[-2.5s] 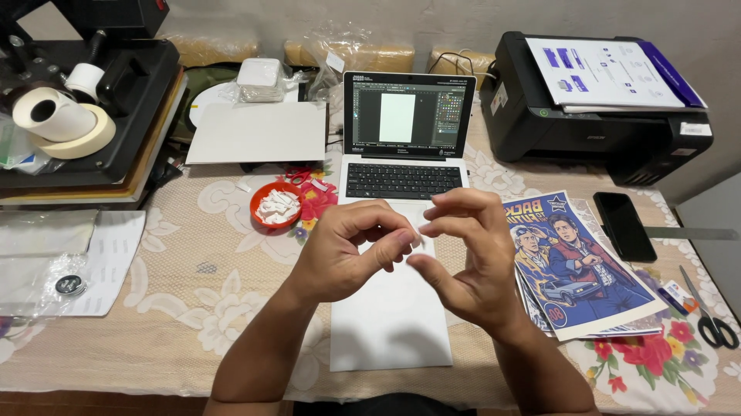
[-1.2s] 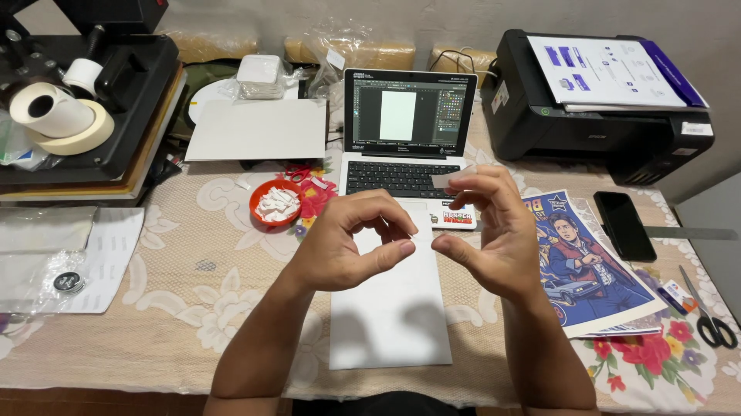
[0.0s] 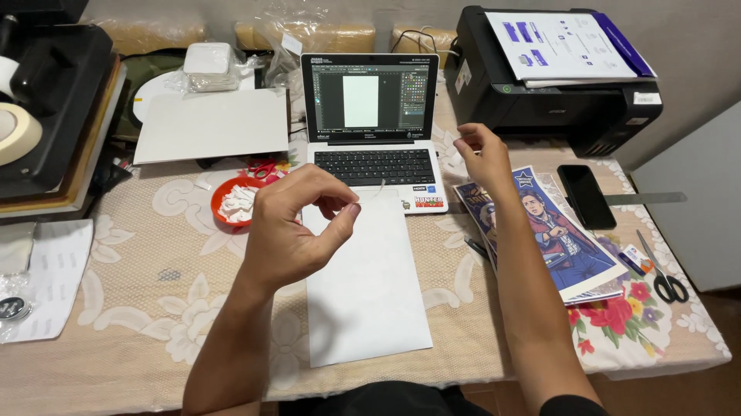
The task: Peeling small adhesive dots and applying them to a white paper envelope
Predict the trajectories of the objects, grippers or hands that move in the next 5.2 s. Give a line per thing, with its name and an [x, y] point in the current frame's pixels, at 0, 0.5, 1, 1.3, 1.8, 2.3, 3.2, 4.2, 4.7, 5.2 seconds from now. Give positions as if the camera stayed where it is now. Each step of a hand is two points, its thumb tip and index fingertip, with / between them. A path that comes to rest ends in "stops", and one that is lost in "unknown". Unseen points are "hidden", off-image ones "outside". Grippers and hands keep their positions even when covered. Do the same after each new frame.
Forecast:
white paper envelope: [365, 275] [365, 275] [365, 275] [365, 275] [354, 272] [346, 273] [333, 269] stops
small adhesive strip: [379, 190] [357, 231] [357, 251] [361, 237] [322, 228] [293, 224] [288, 229] [283, 229] hidden hidden
left hand: [356, 207]/[359, 201] [342, 227]/[347, 230] [315, 251]/[304, 231] [315, 253]/[300, 244] [317, 243]/[307, 213] [312, 245]/[305, 220] [291, 229]/[284, 231] [286, 229]/[279, 234] [284, 226]/[279, 230] [284, 228]/[272, 232]
right hand: [457, 143]/[459, 129] [382, 264]/[373, 230] [364, 257]/[365, 243] [370, 255]/[375, 229] [334, 234]/[336, 214] [304, 229]/[310, 206] [301, 231]/[302, 212] [288, 228]/[284, 183] [290, 233]/[283, 182] [289, 234]/[281, 182]

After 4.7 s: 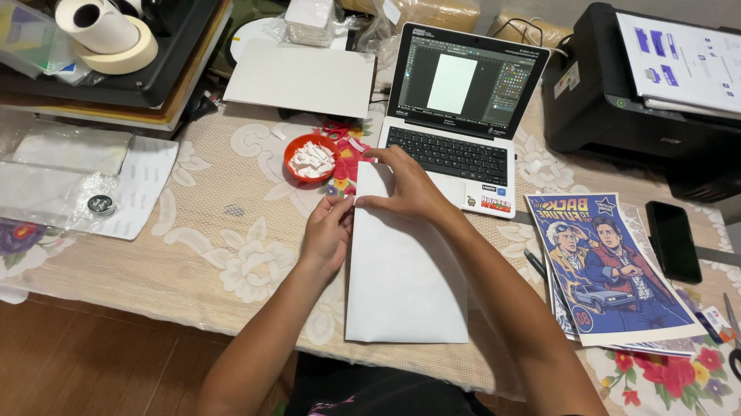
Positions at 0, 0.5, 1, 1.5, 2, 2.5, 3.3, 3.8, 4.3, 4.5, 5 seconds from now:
left hand: [351, 195]/[345, 198] [351, 198]/[338, 198] [352, 198]/[354, 199] [351, 197]/[362, 196] [352, 199]/[360, 206] [360, 203]/[363, 205] [363, 204]/[360, 206] [358, 201]/[353, 202] [358, 202]/[359, 200] [360, 204]/[357, 203] [352, 199]/[344, 195]
right hand: [359, 204]/[364, 153] [358, 205]/[363, 152] [356, 206]/[361, 153] [354, 206]/[359, 151] [354, 209]/[355, 155] [361, 207]/[357, 155] [367, 200]/[364, 152] [411, 198]/[411, 149] [446, 182]/[448, 155] [446, 182]/[451, 160] [453, 192]/[458, 172]

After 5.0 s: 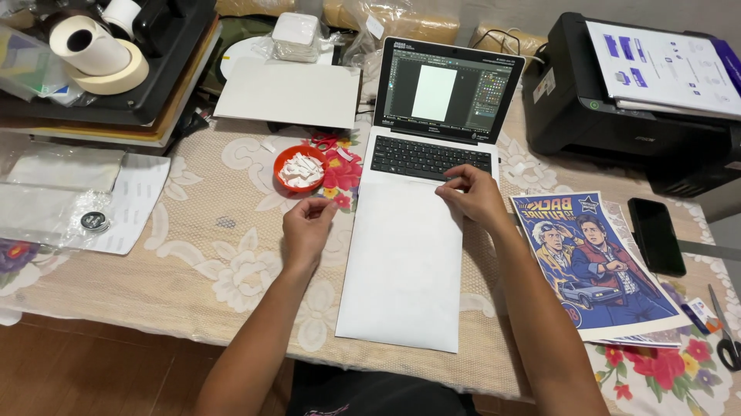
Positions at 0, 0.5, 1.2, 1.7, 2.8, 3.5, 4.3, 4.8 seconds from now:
small adhesive strip: hidden hidden hidden [289, 158] [409, 215] [399, 212] stops
left hand: [340, 206]/[332, 203] [301, 179]/[302, 171] [300, 169]/[298, 165] [290, 157]/[289, 155] [401, 220]/[403, 217] [384, 202]/[392, 211] [385, 197]/[390, 196] [391, 202]/[395, 201]
right hand: [439, 196]/[443, 177] [430, 223]/[431, 206] [417, 231]/[415, 226] [412, 234]/[412, 230] [421, 213]/[421, 218] [419, 214]/[415, 224] [561, 165]/[560, 159] [532, 179]/[530, 167]

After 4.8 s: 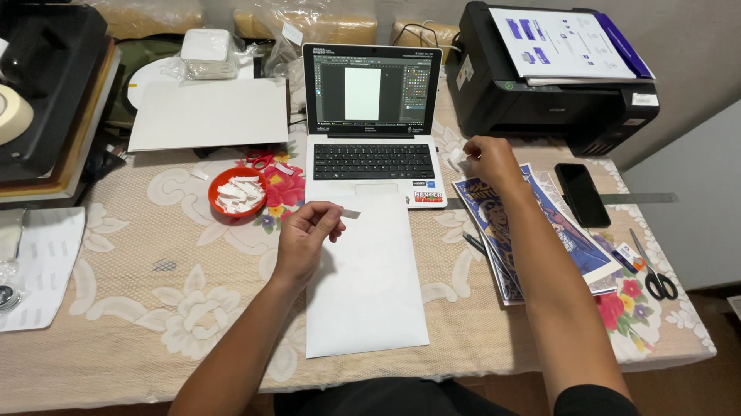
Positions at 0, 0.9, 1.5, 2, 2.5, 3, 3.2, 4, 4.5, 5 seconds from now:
small adhesive strip: [350, 214] [372, 226] [371, 229] [372, 233] [371, 237] [373, 237] [372, 238] [375, 250] [364, 233] [367, 228]
left hand: [337, 210]/[341, 208] [355, 221]/[363, 215] [355, 228]/[362, 230] [360, 232]/[366, 234] [362, 234]/[370, 233] [361, 237]/[369, 236] [364, 240]/[370, 237] [370, 249]/[376, 248] [355, 237]/[361, 230] [349, 229]/[359, 231]
right hand: [470, 162]/[465, 151] [368, 240]/[372, 218] [371, 240]/[383, 216] [371, 240]/[388, 224] [374, 239]/[392, 223] [372, 241]/[390, 226] [371, 242]/[390, 228] [375, 253]/[393, 233] [377, 251]/[399, 234] [383, 236]/[415, 236]

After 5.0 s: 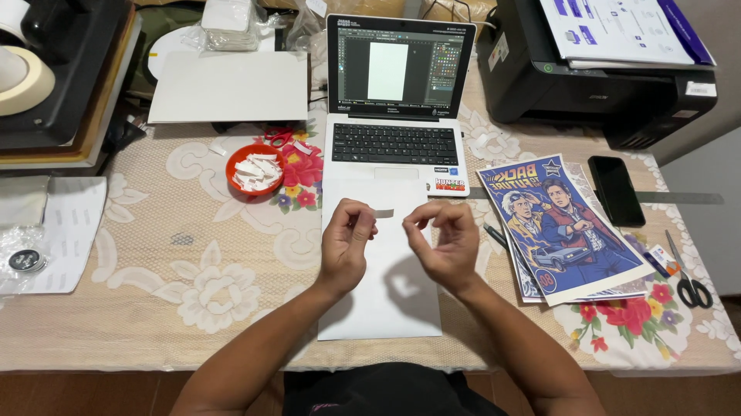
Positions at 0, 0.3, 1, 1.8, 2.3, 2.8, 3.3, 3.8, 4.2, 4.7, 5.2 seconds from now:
white paper envelope: [379, 257] [379, 257] [379, 257] [379, 257] [387, 255] [393, 247] [389, 242] [392, 243] [392, 242] [396, 242] [398, 243]
small adhesive strip: [383, 214] [378, 206] [398, 228] [454, 199] [456, 202] [463, 196] [459, 197] [461, 196] [461, 196] [464, 193] [470, 198]
left hand: [365, 213]/[375, 216] [359, 206]/[365, 209] [385, 224]/[388, 218] [341, 209]/[312, 188] [358, 219]/[329, 200] [351, 194]/[338, 185] [345, 189]/[336, 176] [347, 190]/[338, 176] stops
right hand: [400, 223]/[433, 225] [532, 111]/[543, 113] [405, 236]/[408, 231] [456, 204]/[464, 192] [458, 209]/[462, 192] [464, 202]/[472, 188] [455, 204]/[465, 190] [458, 202]/[465, 190] [458, 204]/[465, 190] [469, 203]/[463, 185] [467, 202]/[466, 186]

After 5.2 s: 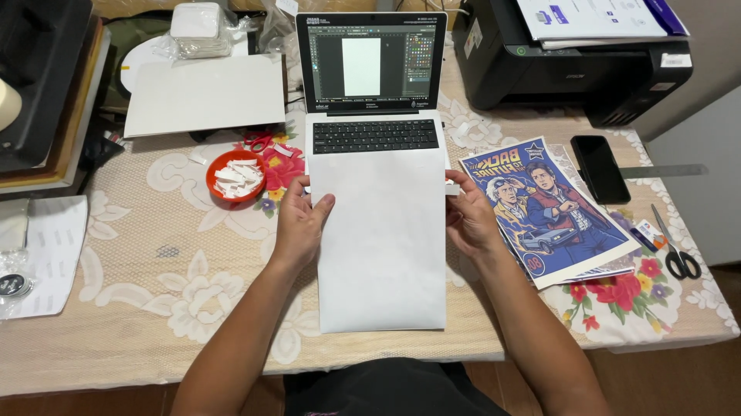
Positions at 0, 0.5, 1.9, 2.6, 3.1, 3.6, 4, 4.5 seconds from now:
white paper envelope: [380, 242] [382, 243] [379, 243] [377, 239] [346, 258] [316, 273] [312, 278] [306, 278]
left hand: [332, 193]/[323, 180] [333, 196]/[324, 181] [327, 200]/[320, 190] [320, 192]/[312, 188] [287, 211]/[277, 187] [248, 233]/[250, 210] [251, 242]/[250, 229] [245, 245]/[244, 232]
right hand: [449, 194]/[448, 178] [442, 195]/[462, 170] [438, 190]/[436, 190] [428, 191]/[428, 194] [403, 200]/[404, 210] [389, 201]/[387, 180] [381, 193]/[367, 173] [379, 194]/[364, 167]

